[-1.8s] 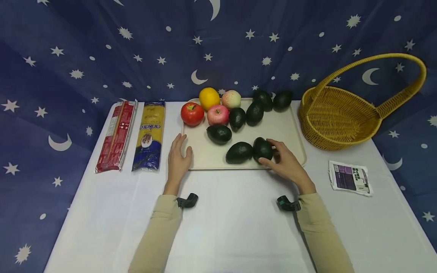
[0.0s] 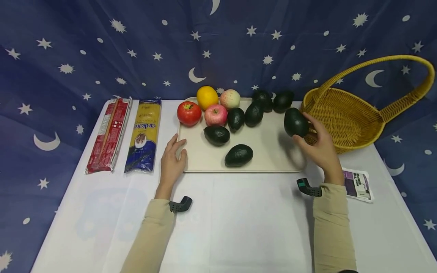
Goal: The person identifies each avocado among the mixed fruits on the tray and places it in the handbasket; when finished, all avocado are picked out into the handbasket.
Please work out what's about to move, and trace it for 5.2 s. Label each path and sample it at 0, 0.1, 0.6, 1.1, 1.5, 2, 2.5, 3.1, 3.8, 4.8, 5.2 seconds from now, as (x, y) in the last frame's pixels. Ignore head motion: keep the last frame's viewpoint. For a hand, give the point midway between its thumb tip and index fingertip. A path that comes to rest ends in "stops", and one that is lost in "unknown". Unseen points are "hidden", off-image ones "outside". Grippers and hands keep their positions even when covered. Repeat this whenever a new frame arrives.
dark green avocado: (296, 123) (300, 122) (319, 123) (324, 121) (322, 119) (321, 123) (317, 128) stops
right hand: (298, 126) (302, 126) (321, 126) (328, 123) (326, 118) (321, 123) (316, 126) (318, 120) (282, 131) (238, 154) (238, 154)

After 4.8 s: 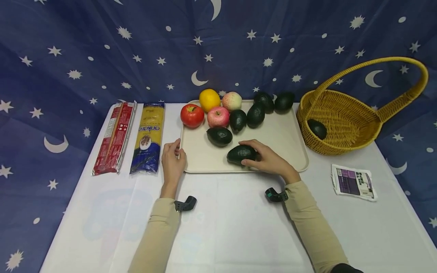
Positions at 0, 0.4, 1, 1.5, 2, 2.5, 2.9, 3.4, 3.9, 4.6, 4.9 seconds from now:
dark green avocado: (242, 155) (241, 155) (247, 148) (253, 144) (266, 136) (280, 130) (293, 127) (305, 125) (319, 121) (334, 122) (339, 125)
right hand: (241, 154) (240, 154) (246, 150) (252, 144) (267, 136) (282, 129) (296, 126) (308, 124) (323, 121) (338, 122) (343, 123)

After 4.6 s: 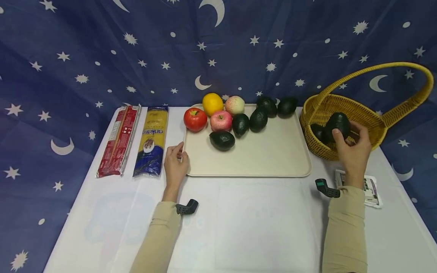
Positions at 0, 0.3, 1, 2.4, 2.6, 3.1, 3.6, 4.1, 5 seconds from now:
dark green avocado: (337, 127) (342, 129) (341, 134) (338, 139) stops
right hand: (342, 126) (347, 127) (347, 130) (340, 130) (337, 131) (322, 133) (298, 137) (271, 140) (226, 143)

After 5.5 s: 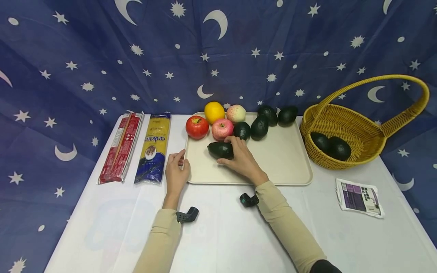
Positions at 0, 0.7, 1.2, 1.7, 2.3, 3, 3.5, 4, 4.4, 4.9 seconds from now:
dark green avocado: (221, 150) (223, 156) (228, 154) (239, 151) (265, 139) (300, 132) (318, 130) (328, 127) (332, 127) (332, 128)
right hand: (221, 151) (222, 154) (226, 152) (237, 149) (264, 137) (298, 129) (317, 125) (327, 124) (335, 126) (336, 126)

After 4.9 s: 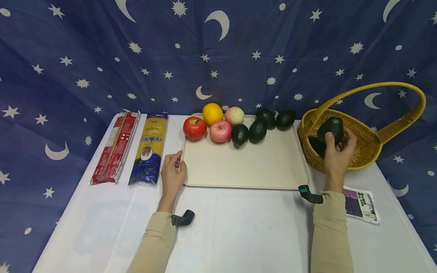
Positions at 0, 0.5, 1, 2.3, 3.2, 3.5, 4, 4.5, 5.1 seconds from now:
dark green avocado: (330, 132) (327, 125) (320, 126) (316, 131) stops
right hand: (335, 131) (332, 124) (326, 116) (317, 123) (318, 125) (323, 123) (316, 125) (317, 129) (289, 133)

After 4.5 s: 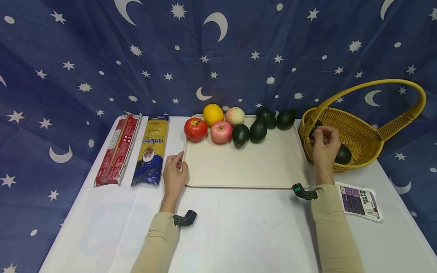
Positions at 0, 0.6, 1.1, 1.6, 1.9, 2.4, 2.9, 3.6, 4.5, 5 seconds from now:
dark green avocado: (258, 130) (258, 130) (258, 130) (258, 131) (259, 132) (260, 133) (271, 125) (278, 126) (291, 129) (301, 125)
right hand: (317, 128) (289, 132) (270, 133) (262, 131) (263, 132) (263, 132) (272, 124) (280, 127) (295, 130) (304, 128)

